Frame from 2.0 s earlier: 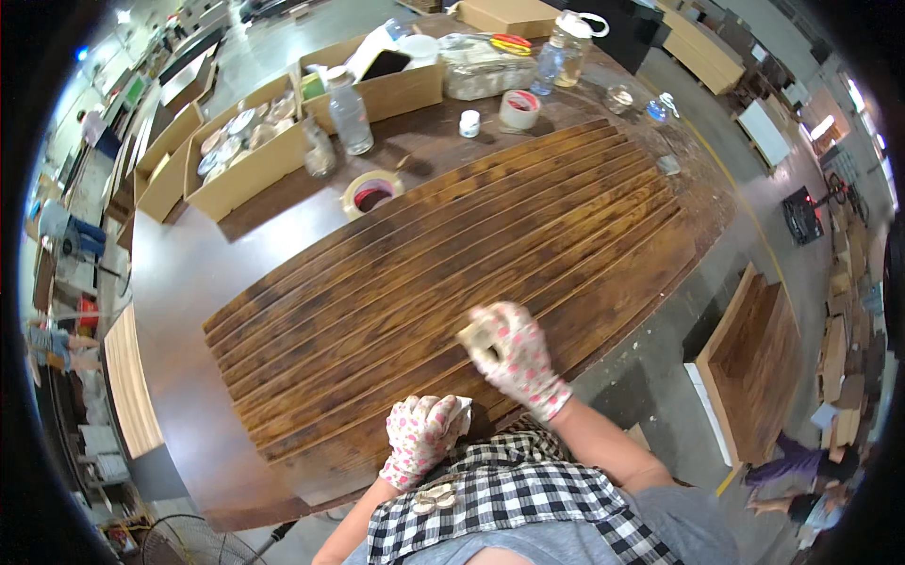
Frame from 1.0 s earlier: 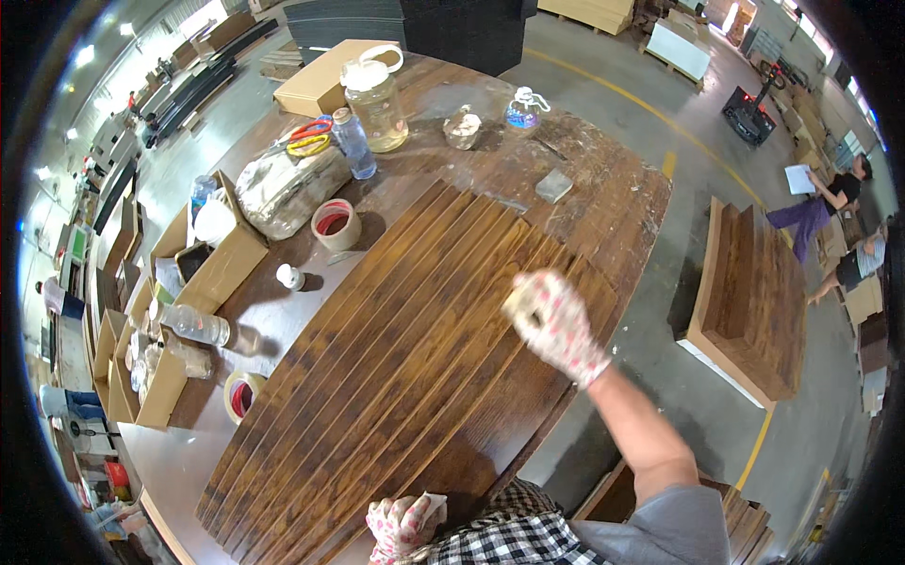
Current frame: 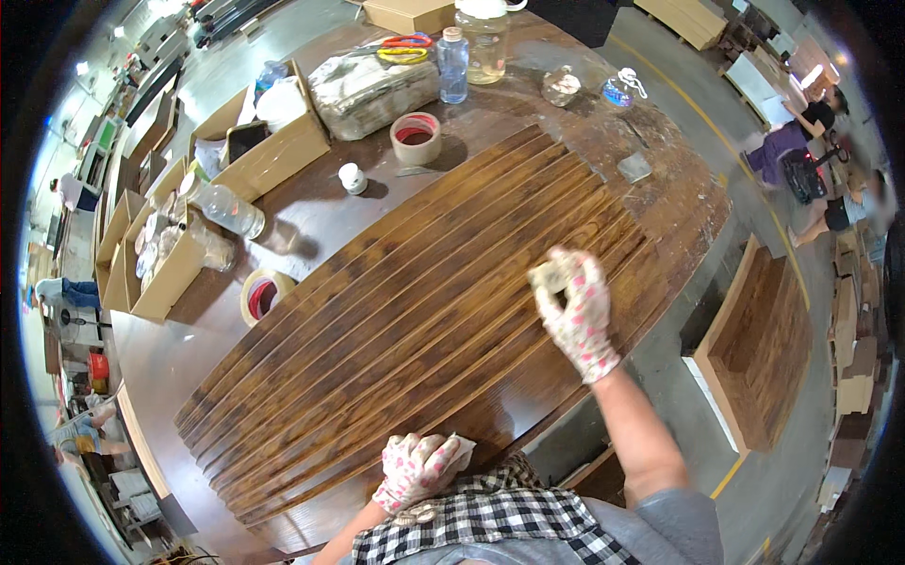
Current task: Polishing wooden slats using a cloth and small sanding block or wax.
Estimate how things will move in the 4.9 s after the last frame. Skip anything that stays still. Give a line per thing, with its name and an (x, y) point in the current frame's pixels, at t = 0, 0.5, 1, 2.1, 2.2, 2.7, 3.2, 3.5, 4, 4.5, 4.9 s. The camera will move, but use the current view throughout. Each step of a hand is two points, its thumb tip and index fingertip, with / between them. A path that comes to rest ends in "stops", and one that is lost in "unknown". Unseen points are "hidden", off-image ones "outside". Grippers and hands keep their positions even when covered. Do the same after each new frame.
small beige polishing pad: (547, 277) (436, 360) (520, 368) (669, 229) (669, 227) (516, 376) (450, 414) (399, 449) (324, 494) (255, 529) (265, 516)
white cloth: (461, 451) (465, 452) (452, 453) (453, 449) (454, 449) (454, 445) (436, 472) (391, 509) (366, 518) (385, 498) (380, 504)
left hand: (461, 461)/(459, 440) (466, 458)/(464, 442) (452, 455)/(452, 442) (443, 454)/(450, 440) (445, 454)/(452, 440) (445, 453)/(449, 432) (429, 483)/(430, 468) (389, 512)/(385, 506) (366, 527)/(360, 519) (383, 511)/(385, 497) (388, 507)/(385, 489)
right hand: (542, 284)/(553, 254) (433, 370)/(435, 334) (517, 368)/(524, 342) (655, 233)/(661, 220) (667, 224)/(673, 210) (518, 374)/(525, 353) (445, 421)/(448, 399) (395, 452)/(393, 435) (327, 494)/(312, 480) (260, 528)/(240, 514) (272, 521)/(249, 506)

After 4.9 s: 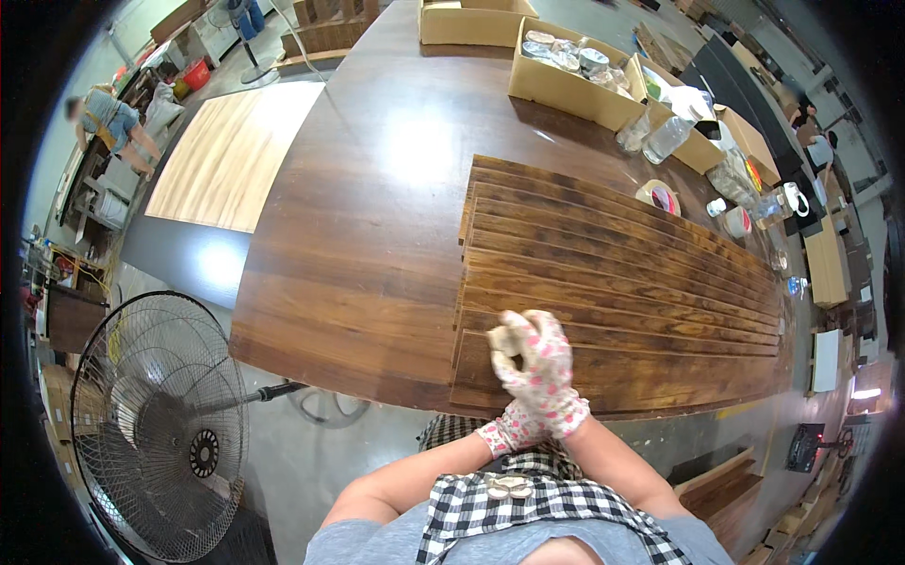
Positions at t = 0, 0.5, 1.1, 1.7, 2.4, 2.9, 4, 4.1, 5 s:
small beige polishing pad: (505, 339) (607, 350) (645, 353) (703, 361) (776, 367) (771, 371) (771, 376) stops
white cloth: (574, 408) (578, 411) (577, 412) (639, 401) (691, 374) hidden (714, 363) (700, 359) (402, 310)
left hand: (565, 416)/(576, 398) (566, 421)/(573, 409) (564, 424)/(581, 408) (628, 408)/(650, 391) (685, 380)/(697, 364) (755, 369)/(767, 355) (702, 370)/(716, 343) (687, 367)/(703, 338) (403, 325)/(392, 319)
right hand: (494, 351)/(505, 314) (589, 355)/(609, 332) (633, 355)/(649, 343) (691, 364)/(704, 350) (772, 368)/(777, 370) (762, 375)/(768, 379) (770, 380)/(775, 382) stops

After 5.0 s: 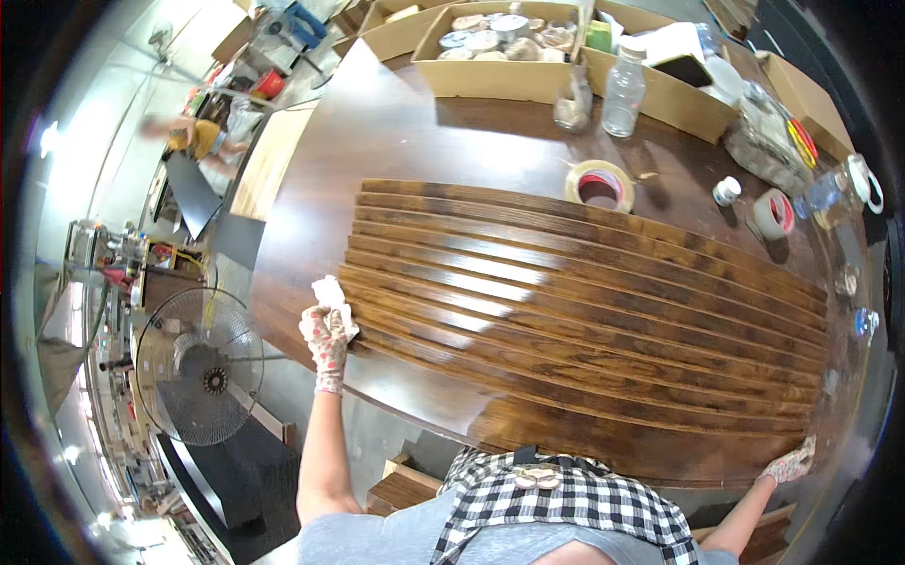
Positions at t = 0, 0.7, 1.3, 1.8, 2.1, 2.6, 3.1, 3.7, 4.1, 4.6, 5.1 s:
small beige polishing pad: (809, 445) (798, 449) (797, 448) (797, 442) (800, 427) (850, 304) (852, 280) stops
white cloth: (334, 304) (677, 392) (743, 398) (396, 292) (501, 303) (637, 389) (620, 395) (661, 401) (639, 423) (519, 455) (586, 439)
bunch of dark wooden slats: (580, 332) (580, 332) (580, 332) (580, 332) (580, 332) (580, 332) (580, 332) (610, 287) (590, 339) (564, 354) (576, 329)
left hand: (334, 315)/(324, 310) (659, 406)/(672, 395) (724, 415)/(742, 402) (396, 296)/(391, 271) (470, 311)/(470, 302) (622, 401)/(640, 390) (606, 403)/(618, 393) (644, 416)/(653, 401) (615, 441)/(630, 424) (511, 446)/(510, 441) (584, 423)/(588, 403)
right hand: (810, 445)/(814, 436) (796, 453)/(801, 454) (791, 457)/(796, 459) (794, 443)/(800, 447) (798, 438)/(803, 446) (840, 296)/(853, 296) (823, 271)/(831, 261) (690, 221)/(701, 231) (681, 324)/(696, 327) (648, 383)/(666, 357) (648, 382)/(671, 348)

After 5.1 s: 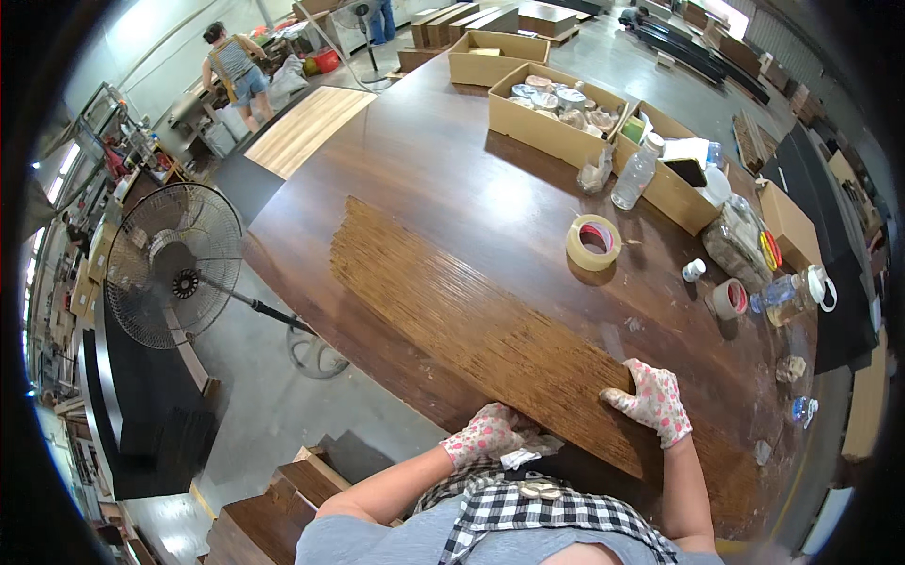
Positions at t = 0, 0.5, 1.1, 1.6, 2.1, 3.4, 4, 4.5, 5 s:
white cloth: (527, 451) (515, 455) (572, 348) (565, 349) (576, 360) (636, 329) (618, 304) (627, 317) (628, 333)
bunch of dark wooden slats: (530, 367) (545, 375) (562, 386) (567, 415) (545, 410) (541, 328) (579, 328) (551, 312) (555, 331)
large yellowish tape roll: (594, 242) (594, 242) (594, 242) (594, 242) (594, 242) (604, 241) (574, 429) (574, 426) (574, 421)
left hand: (530, 433)/(536, 420) (518, 432)/(511, 420) (580, 333)/(569, 327) (575, 330)/(566, 325) (590, 343)/(573, 338) (627, 321)/(622, 317) (624, 294)/(613, 290) (630, 304)/(618, 301) (623, 325)/(615, 319)
right hand: (601, 397)/(624, 376) (583, 404)/(620, 353) (620, 408)/(644, 378) (565, 489)/(561, 474) (508, 460)/(508, 441) (609, 272)/(613, 256) (553, 463)/(563, 444) (556, 452)/(565, 426) (647, 405)/(656, 383)

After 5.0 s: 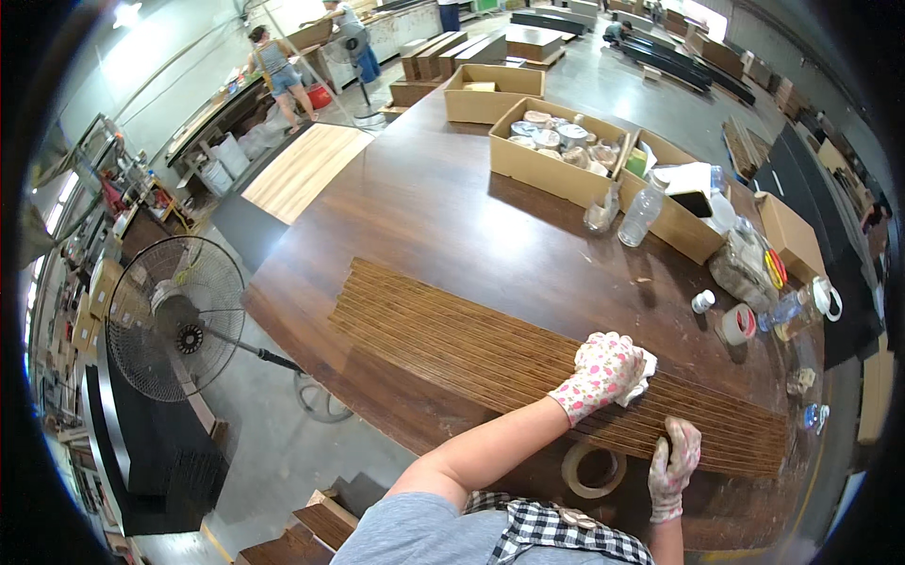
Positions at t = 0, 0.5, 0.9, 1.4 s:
white cloth: (638, 376) (634, 356) (602, 343) (595, 352)
bunch of dark wooden slats: (566, 377) (577, 366) (645, 387) (656, 407)
left hand: (633, 369)/(625, 363) (639, 345)/(625, 344) (604, 331)/(597, 329) (597, 338)/(592, 335)
right hand: (660, 444)/(668, 423) (626, 440)/(665, 383) (700, 422)/(724, 391) (796, 405)/(812, 400)

